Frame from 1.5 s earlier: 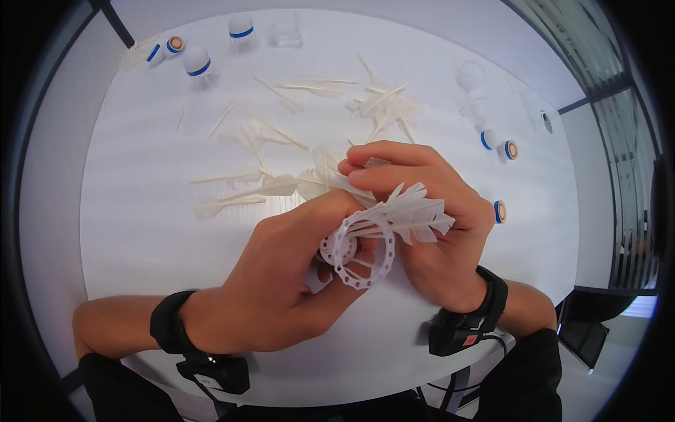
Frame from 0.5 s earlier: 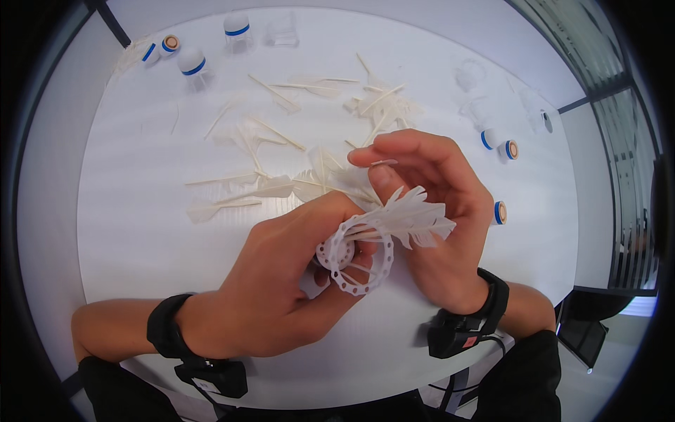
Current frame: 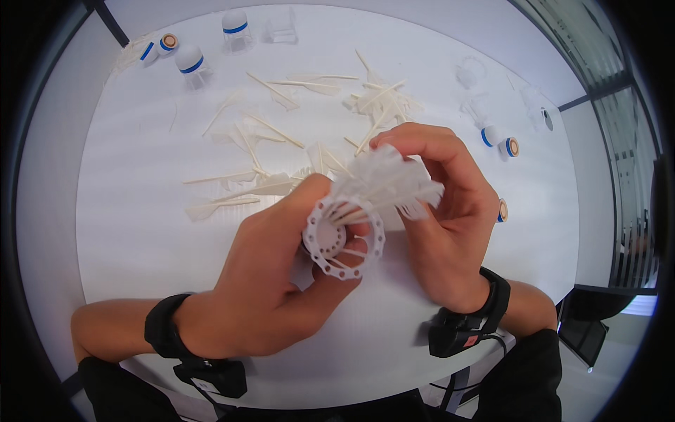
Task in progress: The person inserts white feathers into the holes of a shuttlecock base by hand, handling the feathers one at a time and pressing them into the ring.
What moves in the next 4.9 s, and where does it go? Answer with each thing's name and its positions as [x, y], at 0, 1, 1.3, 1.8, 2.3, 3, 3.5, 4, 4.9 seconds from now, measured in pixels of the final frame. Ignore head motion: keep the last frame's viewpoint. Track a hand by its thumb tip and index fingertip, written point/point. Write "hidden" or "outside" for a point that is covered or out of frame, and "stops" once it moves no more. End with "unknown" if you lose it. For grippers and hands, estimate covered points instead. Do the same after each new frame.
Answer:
white shuttlecock base with ring and feathers: [342, 232] [319, 192] [321, 199] [323, 202] [324, 204] [320, 208] [311, 207] [318, 209] [315, 220]
white feather: [387, 166] [397, 178] [401, 190] [404, 193] [404, 187] [397, 183] [398, 175] [402, 188] [409, 205]
left hand: [349, 264]/[354, 229] [312, 229]/[321, 169] [313, 229]/[321, 180] [317, 228]/[328, 194] [317, 229]/[327, 195] [315, 230]/[326, 175] [317, 235]/[330, 192] [318, 236]/[332, 186] [315, 243]/[341, 215]
right hand: [389, 174]/[388, 146] [421, 188]/[436, 164] [426, 202]/[450, 185] [434, 205]/[458, 187] [439, 197]/[460, 175] [436, 190]/[450, 162] [444, 185]/[455, 143] [493, 199]/[457, 169] [486, 181]/[420, 220]

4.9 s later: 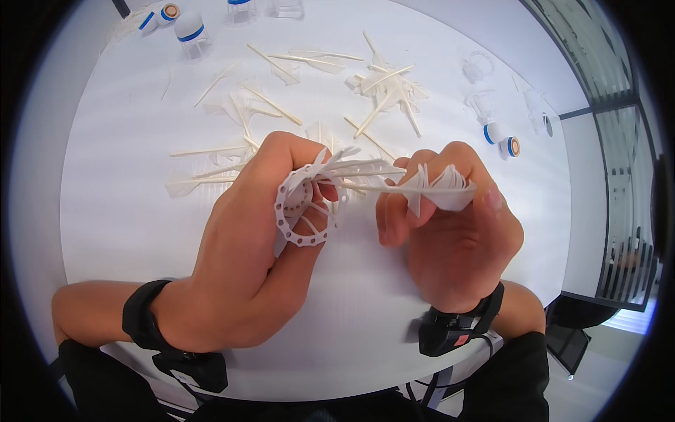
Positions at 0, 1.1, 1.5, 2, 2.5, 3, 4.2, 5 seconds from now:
white shuttlecock base with ring and feathers: [308, 202] [307, 213] stops
white feather: [411, 191] [410, 213] [415, 208] [408, 199] [380, 204] [387, 210] [378, 211] [369, 212]
left hand: [306, 225]/[336, 197] [312, 225]/[341, 185] [311, 228]/[346, 185] [314, 223]/[341, 180] [310, 233]/[346, 175] [311, 234]/[348, 173] [308, 233]/[348, 177] [314, 240]/[337, 203]
right hand: [495, 171]/[420, 208] [503, 200]/[415, 231] [424, 209]/[415, 225] [398, 202]/[394, 214] [372, 207]/[361, 210] [465, 192]/[368, 223] [447, 188]/[375, 227] [392, 198]/[378, 236]

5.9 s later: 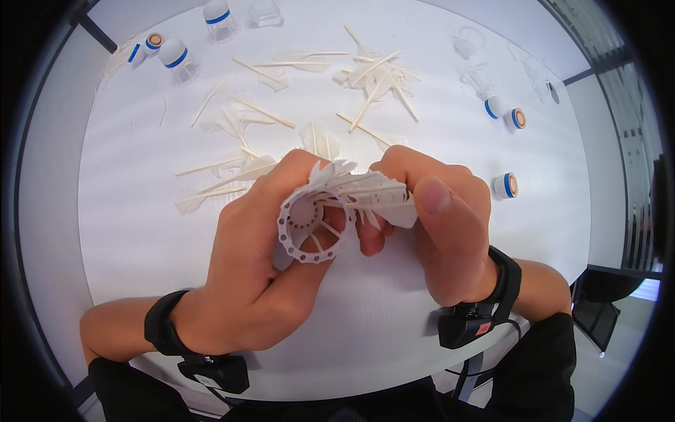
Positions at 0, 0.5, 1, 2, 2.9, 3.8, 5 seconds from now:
left hand: [320, 243]/[340, 213] [315, 240]/[343, 176] [314, 242]/[341, 173] [329, 249]/[339, 206] [327, 250]/[340, 196] [331, 249]/[336, 198] [335, 250]/[331, 189]
right hand: [439, 175]/[373, 231] [405, 205]/[365, 227] [396, 215]/[364, 228] [414, 204]/[377, 242] [404, 200]/[367, 239] stops

